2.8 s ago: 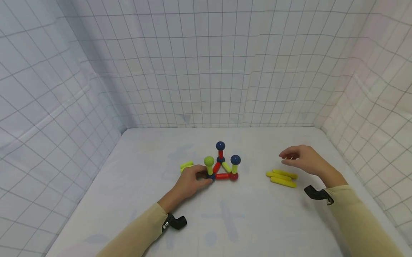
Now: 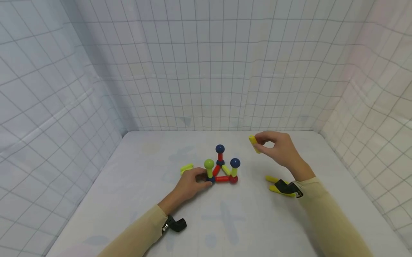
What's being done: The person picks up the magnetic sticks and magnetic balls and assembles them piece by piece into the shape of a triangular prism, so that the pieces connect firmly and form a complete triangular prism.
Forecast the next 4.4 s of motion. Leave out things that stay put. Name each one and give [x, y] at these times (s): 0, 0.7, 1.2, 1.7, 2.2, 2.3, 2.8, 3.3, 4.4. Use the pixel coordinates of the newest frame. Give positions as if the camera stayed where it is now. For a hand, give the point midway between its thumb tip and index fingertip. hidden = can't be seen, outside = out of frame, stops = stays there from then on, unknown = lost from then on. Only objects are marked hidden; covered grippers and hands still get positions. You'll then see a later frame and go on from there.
long yellow magnetic stick: [255, 144] [228, 148] [222, 158] [223, 167] [223, 170] stops
left hand: [205, 178] [205, 179] [205, 179] [205, 179] [205, 178] [205, 178] [205, 178] [206, 179] [198, 171]
right hand: [249, 143] [221, 147] [215, 157] [215, 166] [215, 169] [215, 170] [215, 170] [214, 171] [225, 163]

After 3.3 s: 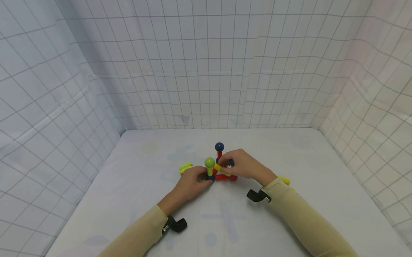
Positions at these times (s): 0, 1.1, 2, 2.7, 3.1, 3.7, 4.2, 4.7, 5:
short red magnetic stick: hidden [192, 172] [192, 176] [195, 159] [214, 150] [222, 158] [222, 161] stops
left hand: [205, 177] [197, 169] [185, 178] [190, 161] [208, 153] [216, 160] [216, 163] [205, 142] [196, 161]
right hand: [213, 169] [224, 161] [227, 177] stops

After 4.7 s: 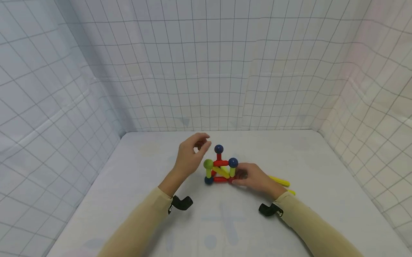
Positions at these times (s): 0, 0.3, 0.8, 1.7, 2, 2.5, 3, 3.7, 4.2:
short red magnetic stick: [221, 163] [221, 163] [221, 164] [219, 161] [219, 161] [219, 161] [217, 158] stops
left hand: [205, 143] [195, 162] [202, 180] [205, 167] [203, 167] [210, 183] [209, 178] stops
right hand: [226, 179] [226, 179] [225, 180] [221, 184] [223, 181] [229, 167] [229, 172] [230, 173] [250, 163]

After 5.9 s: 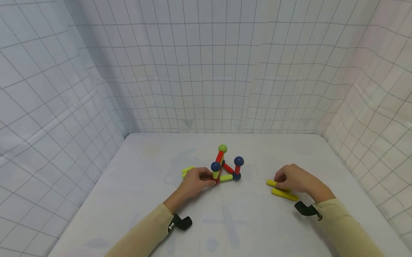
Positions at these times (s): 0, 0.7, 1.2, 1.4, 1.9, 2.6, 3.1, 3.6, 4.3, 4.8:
long yellow magnetic stick: [278, 186] [256, 149] [232, 147] [228, 152] [227, 164] [227, 169] [226, 171] [226, 170] [225, 170] [223, 170]
left hand: [209, 180] [209, 180] [209, 179] [209, 179] [209, 179] [209, 179] [209, 179] [209, 179] [199, 168] [182, 168]
right hand: [268, 186] [250, 150] [225, 146] [220, 150] [219, 163] [220, 169] [219, 170] [221, 166] [229, 178] [227, 177]

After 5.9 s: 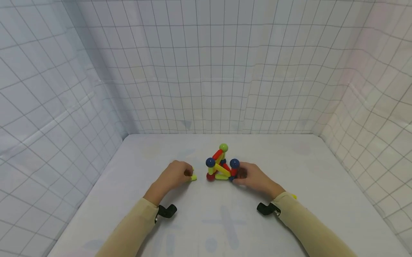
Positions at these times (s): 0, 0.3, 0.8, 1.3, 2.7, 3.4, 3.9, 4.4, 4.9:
short lime-green magnetic stick: [192, 178] [192, 180] [195, 167] [210, 155] [223, 162] [221, 162] [221, 161] [219, 160] [216, 159]
left hand: [185, 176] [187, 180] [190, 168] [204, 156] [218, 163] [201, 168] [205, 173] [205, 167] [204, 163]

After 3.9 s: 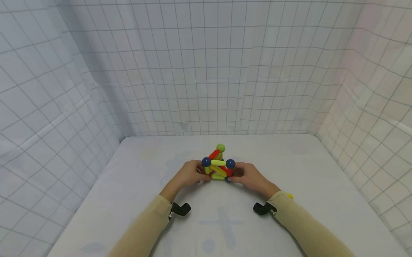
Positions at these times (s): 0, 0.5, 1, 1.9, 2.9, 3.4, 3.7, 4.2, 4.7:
long yellow magnetic stick: [290, 196] [290, 196] [290, 196] [290, 196] [290, 196] [290, 196] [290, 196] [290, 196] [277, 192]
short red magnetic stick: [214, 154] [217, 153] [219, 153] [222, 155] stops
short lime-green magnetic stick: [218, 163] [216, 161] [214, 161] [214, 160] [213, 155] stops
left hand: [203, 175] [203, 169] [202, 165] [210, 183] [202, 176] stops
right hand: [221, 175] [218, 180] [221, 176] [227, 170] [226, 174] [227, 173] [241, 169] [259, 182] [264, 194]

